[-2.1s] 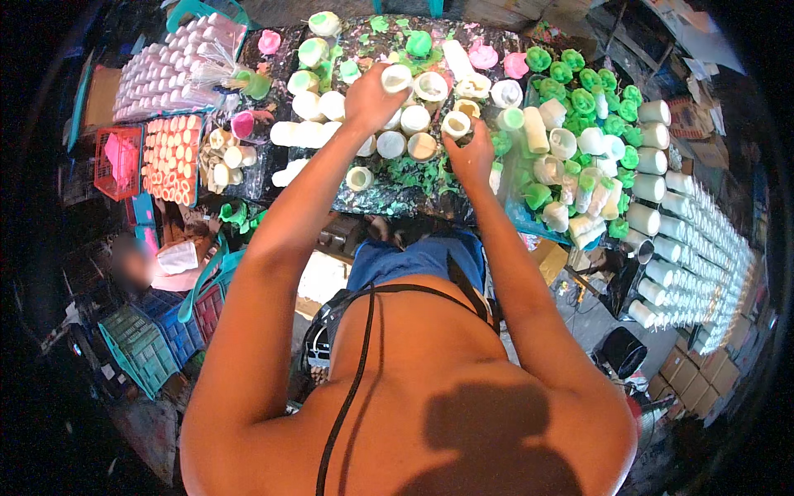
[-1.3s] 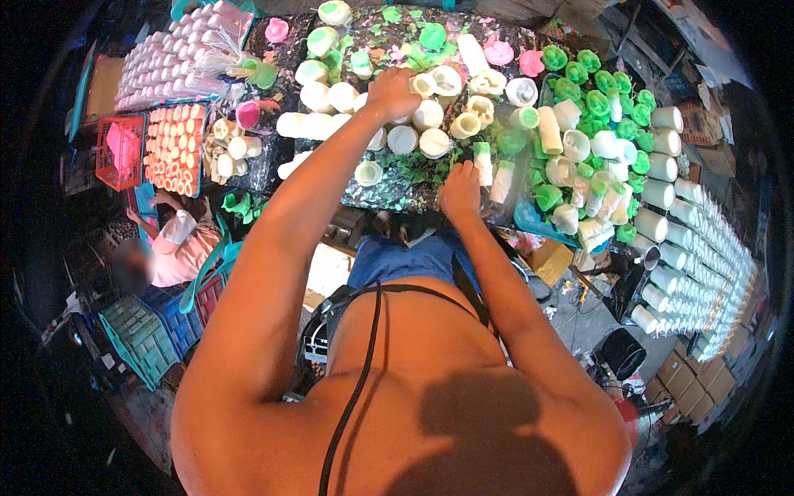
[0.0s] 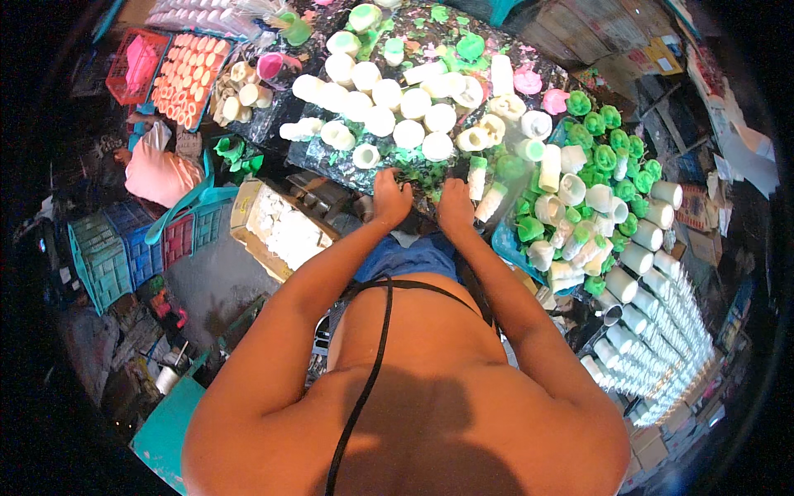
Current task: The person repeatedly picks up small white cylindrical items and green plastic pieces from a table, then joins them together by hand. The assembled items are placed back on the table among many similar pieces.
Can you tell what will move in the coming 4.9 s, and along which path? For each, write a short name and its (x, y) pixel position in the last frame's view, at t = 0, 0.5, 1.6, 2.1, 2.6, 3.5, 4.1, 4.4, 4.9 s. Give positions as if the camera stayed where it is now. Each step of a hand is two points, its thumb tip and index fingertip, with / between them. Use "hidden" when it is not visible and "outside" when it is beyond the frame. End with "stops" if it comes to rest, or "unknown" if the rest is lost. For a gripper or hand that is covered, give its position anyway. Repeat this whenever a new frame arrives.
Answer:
left hand: (407, 184)/(397, 171) (404, 178)/(401, 171) (404, 179)/(402, 170) (407, 176)/(409, 171) (414, 185)/(416, 175) (425, 183)/(425, 169) (410, 184)/(403, 169) (409, 165)/(409, 164) (409, 165)/(402, 157)
right hand: (447, 196)/(449, 189) (441, 199)/(451, 185) (415, 177)/(417, 167) (416, 180)/(417, 175) (438, 188)/(438, 177) (428, 180)/(446, 165) (427, 196)/(435, 173) (428, 198)/(432, 180) (438, 199)/(432, 186)

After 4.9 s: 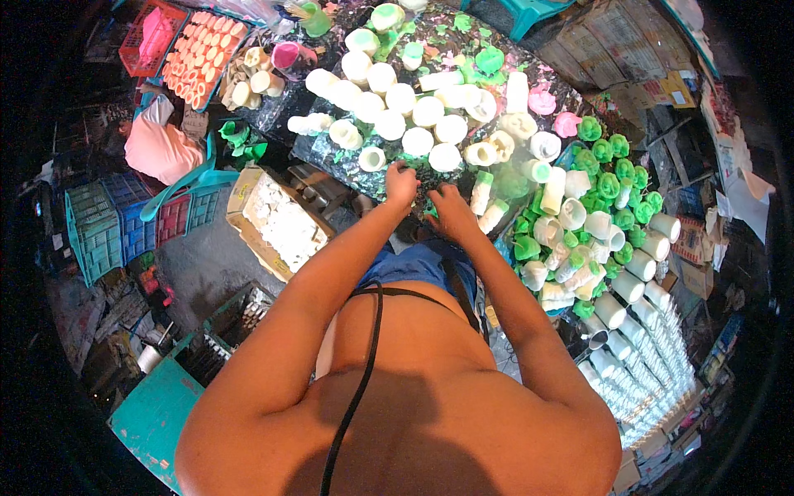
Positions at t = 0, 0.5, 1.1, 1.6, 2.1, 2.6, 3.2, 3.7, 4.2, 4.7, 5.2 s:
left hand: (413, 171)/(407, 162) (417, 178)/(409, 156) (413, 178)/(401, 159) (419, 160)/(401, 147) (416, 169)/(403, 159) (413, 175)/(403, 160) (409, 169)/(412, 162) (411, 166)/(415, 161) (417, 159)/(424, 165) (408, 152)/(414, 163) (410, 161)/(410, 169)
right hand: (438, 208)/(434, 195) (442, 204)/(438, 192) (433, 210)/(435, 198) (436, 201)/(442, 190) (418, 192)/(431, 159) (422, 192)/(430, 164) (411, 194)/(434, 154) (412, 195)/(436, 155) (413, 192)/(435, 154) (412, 188)/(436, 157) (415, 184)/(432, 162)

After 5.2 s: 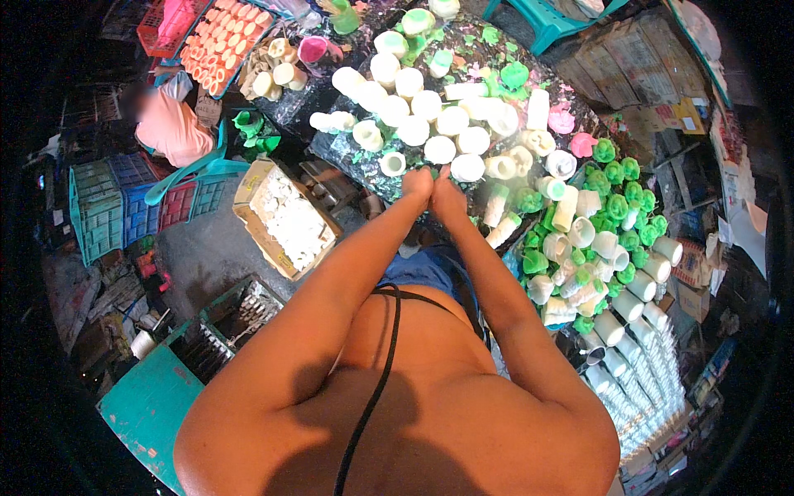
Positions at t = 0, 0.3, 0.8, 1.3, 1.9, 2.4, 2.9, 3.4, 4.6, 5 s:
green wax scraps: hidden (436, 187) (436, 188) (451, 209) (446, 202) (430, 205) (423, 207) (431, 211) (495, 215) (470, 228)
left hand: (426, 168)/(424, 175) (430, 180)/(424, 181) (435, 196)/(424, 176) (435, 200)/(434, 184) (437, 199)/(440, 184) (426, 193)/(425, 189) (413, 205)/(411, 195) (425, 214)/(420, 204) (448, 212)/(445, 197) (445, 204)/(443, 197)
right hand: (430, 191)/(448, 170) (439, 208)/(448, 177) (453, 215)/(452, 196) (469, 224)/(471, 206) (441, 217)/(468, 197) (431, 202)/(440, 181) (436, 206)/(437, 186) (441, 210)/(442, 199) (502, 192)/(495, 189) (477, 201)/(470, 206)

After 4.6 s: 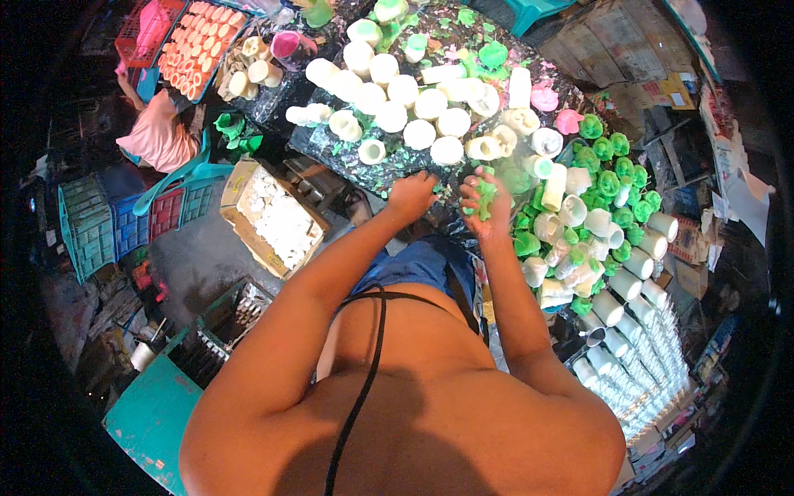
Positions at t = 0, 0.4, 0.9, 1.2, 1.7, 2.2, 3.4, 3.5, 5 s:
green wax scraps: (483, 197) (457, 212) (356, 213) (273, 207) (241, 159) (243, 148) hidden hidden hidden
tall white cylindrical mold: (345, 125) (345, 125) (345, 125) (345, 125) (345, 125) (345, 125) (345, 125) (345, 125) (327, 137)
left hand: (435, 198)/(430, 183) (431, 190)/(429, 184) (343, 222)/(342, 215) (254, 214)/(252, 205) (226, 271)/(229, 270) (218, 236)/(222, 234) (346, 168)/(333, 153) (348, 166)/(334, 150) (341, 146)/(324, 133)
right hand: (488, 173)/(481, 171) (463, 184)/(455, 190) (354, 186)/(342, 194) (267, 174)/(262, 185) (230, 149)/(232, 153) (235, 141)/(247, 146) (392, 191)/(410, 170) (387, 188)/(407, 165) (369, 161)/(363, 144)

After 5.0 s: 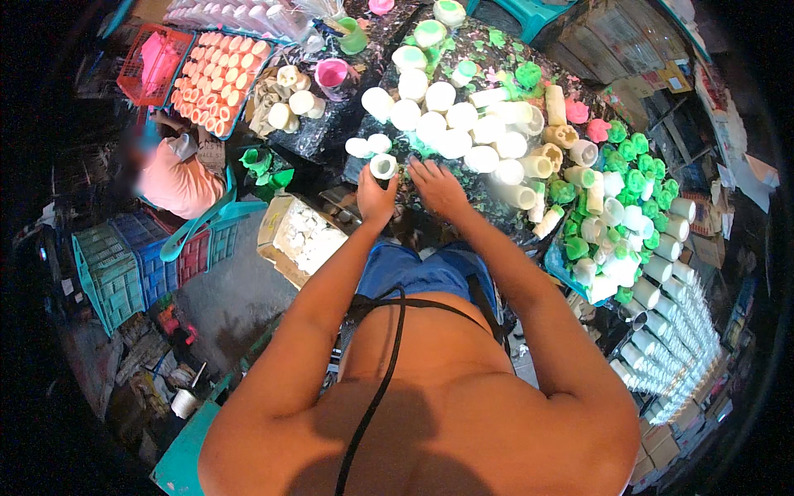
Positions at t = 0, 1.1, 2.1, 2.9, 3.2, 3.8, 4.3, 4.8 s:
tall white cylindrical mold: (383, 167) (388, 170) (367, 162) (377, 173) (379, 182) (382, 182) (382, 182) (387, 172)
left hand: (397, 175)/(377, 164) (399, 179)/(380, 167) (382, 176)/(371, 160) (391, 185)/(375, 171) (389, 191)/(378, 179) (391, 192)/(380, 179) (390, 193)/(378, 180) (398, 185)/(385, 171)
right hand: (427, 188)/(419, 172) (419, 171)/(410, 164) (393, 158)/(406, 152) (427, 187)/(429, 178) (423, 160)/(422, 138) (418, 155)/(420, 157) (420, 155)/(421, 157) (411, 153)/(415, 154)

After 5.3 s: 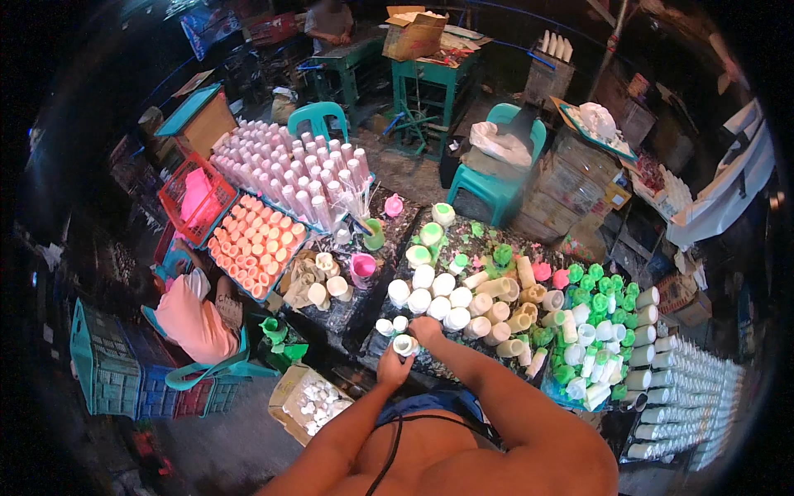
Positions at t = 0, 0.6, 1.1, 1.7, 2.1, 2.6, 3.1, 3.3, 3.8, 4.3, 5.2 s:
tall white cylindrical mold: (404, 345) (409, 346) (403, 344) (400, 355) (386, 364) (386, 366) (389, 362) (389, 366) stops
left hand: (410, 356)/(399, 345) (413, 357)/(404, 345) (409, 355)/(396, 340) (410, 364)/(395, 352) (396, 372)/(379, 364) stops
right hand: (413, 332)/(416, 333) (424, 331)/(428, 328) (431, 328)/(431, 328) (435, 332)/(436, 331) (431, 330)/(431, 329) (438, 333)/(436, 330) (436, 350)/(432, 343) (435, 357)/(431, 347) (443, 355)/(440, 346) (447, 357)/(443, 348) (407, 357)/(406, 349)

